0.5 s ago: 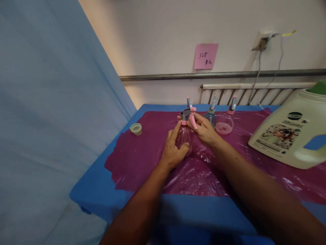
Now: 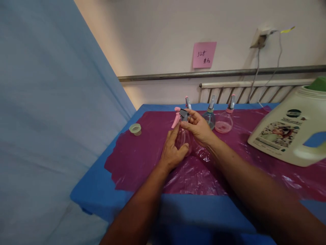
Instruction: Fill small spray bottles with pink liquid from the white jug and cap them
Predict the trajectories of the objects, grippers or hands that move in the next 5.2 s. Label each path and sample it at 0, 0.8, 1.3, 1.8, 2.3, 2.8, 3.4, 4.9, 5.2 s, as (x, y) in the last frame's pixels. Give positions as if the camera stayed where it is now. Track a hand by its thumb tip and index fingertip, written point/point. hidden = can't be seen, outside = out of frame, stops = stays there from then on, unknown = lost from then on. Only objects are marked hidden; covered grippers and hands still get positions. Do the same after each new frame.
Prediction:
clear pink spray bottle: (184, 137) (184, 138) (184, 138) (182, 136) (162, 130) (163, 131) (163, 129) (165, 127) (165, 124)
pink and grey spray head: (181, 116) (184, 115) (184, 115) (181, 114) (155, 112) (159, 114) (159, 113) (160, 110) (162, 107)
left hand: (186, 145)/(181, 122) (185, 146)/(182, 123) (185, 145)/(181, 122) (185, 143)/(176, 121) (168, 134)/(154, 122) (168, 135)/(154, 124) (168, 134)/(153, 124) (164, 133)/(159, 129) (167, 135)/(165, 131)
right hand: (180, 125)/(184, 111) (180, 125)/(182, 113) (183, 124)/(181, 115) (177, 126)/(179, 117) (179, 124)/(180, 115) (178, 131)/(175, 125) (190, 152)/(186, 147) (206, 148)/(201, 147) (206, 148)/(200, 147)

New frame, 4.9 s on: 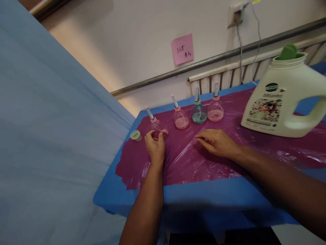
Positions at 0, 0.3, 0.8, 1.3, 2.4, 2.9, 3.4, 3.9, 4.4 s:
clear pink spray bottle: (159, 129) (159, 126) (159, 122) (161, 114) (160, 115) (160, 117) (159, 119) (157, 122) (157, 122)
pink and grey spray head: (151, 114) (152, 111) (154, 109) hidden (162, 104) (158, 105) (154, 106) (148, 109) (148, 109)
clear pink spray bottle: (181, 119) (181, 119) (181, 119) (181, 119) (181, 119) (181, 119) (181, 119) (180, 119) (201, 130)
pink and grey spray head: (175, 103) (175, 103) (175, 103) (175, 103) (175, 103) (175, 103) (175, 103) (174, 103) (206, 108)
left hand: (160, 134)/(155, 131) (163, 135)/(161, 132) (159, 126)/(151, 125) (170, 140)/(165, 138) (167, 111)/(161, 112) unknown
right hand: (198, 140)/(194, 140) (198, 140)/(194, 140) (197, 139)/(193, 139) (196, 145)/(198, 148) (191, 156)/(199, 159) (192, 159)/(200, 160) (192, 158)/(201, 159) (192, 155)/(200, 157) (203, 123)/(204, 116)

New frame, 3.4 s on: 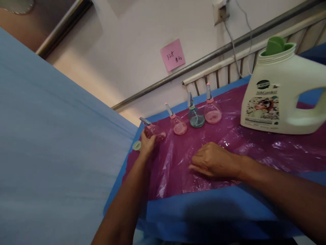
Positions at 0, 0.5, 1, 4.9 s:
pink and grey spray head: (151, 117) (145, 121) stops
clear pink spray bottle: (178, 125) (178, 126) (193, 141) (199, 147)
pink and grey spray head: (170, 110) (169, 111) (193, 120) (132, 186)
right hand: (190, 167)/(200, 167) (189, 166)/(199, 166) (196, 132)/(197, 124) unknown

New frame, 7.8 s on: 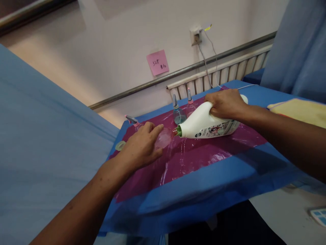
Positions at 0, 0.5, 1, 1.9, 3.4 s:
clear pink spray bottle: (164, 139) (165, 138) (165, 138) (166, 138) (169, 134)
left hand: (159, 148)/(163, 128) (158, 147)/(164, 130) (158, 147)/(164, 130) (159, 148)/(163, 133) (160, 134)/(168, 130)
right hand: (209, 107)/(208, 106) (208, 108)/(206, 106) (206, 108)/(205, 106) (206, 109)/(202, 105) (202, 108)/(199, 105)

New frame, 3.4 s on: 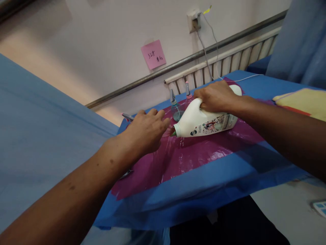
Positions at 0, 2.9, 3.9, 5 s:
clear pink spray bottle: (166, 133) (168, 133) (169, 134) (173, 137)
pink and grey spray head: (127, 174) (104, 133) (159, 116) (171, 116)
white jug with green spout: (206, 118) (222, 111) stops
left hand: (156, 133)/(165, 128) (173, 137)/(162, 126) (174, 142)/(164, 125) (177, 145)/(169, 124)
right hand: (201, 103)/(198, 100) (120, 139)/(102, 133) (161, 124)/(162, 118) (167, 126)/(171, 116)

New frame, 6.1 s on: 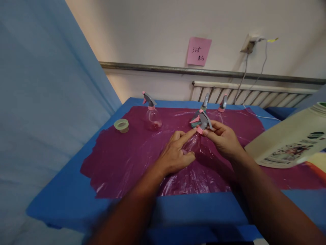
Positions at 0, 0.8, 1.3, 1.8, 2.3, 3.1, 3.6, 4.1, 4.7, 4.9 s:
clear pink spray bottle: (194, 145) (196, 154) (196, 152) (196, 150) (194, 149) (194, 145) (181, 135) (167, 129) (169, 126) (170, 126)
pink and grey spray head: (203, 121) (204, 121) (204, 121) (204, 120) (203, 121) (206, 119) (180, 112) (162, 110) (168, 107) (169, 108)
left hand: (192, 154)/(197, 128) (193, 157)/(196, 136) (197, 158)/(196, 127) (196, 157)/(201, 129) (193, 155)/(196, 125) (197, 155)/(193, 125) (185, 141)/(177, 123) (171, 133)/(162, 118) (170, 132)/(161, 123) (172, 132)/(166, 126)
right hand: (200, 132)/(200, 124) (210, 131)/(203, 125) (209, 132)/(203, 125) (202, 131)/(200, 123) (201, 131)/(201, 120) (201, 131)/(205, 116) (198, 135)/(205, 118) (190, 144)/(189, 129) (189, 143)/(185, 135) (207, 120)/(211, 112)

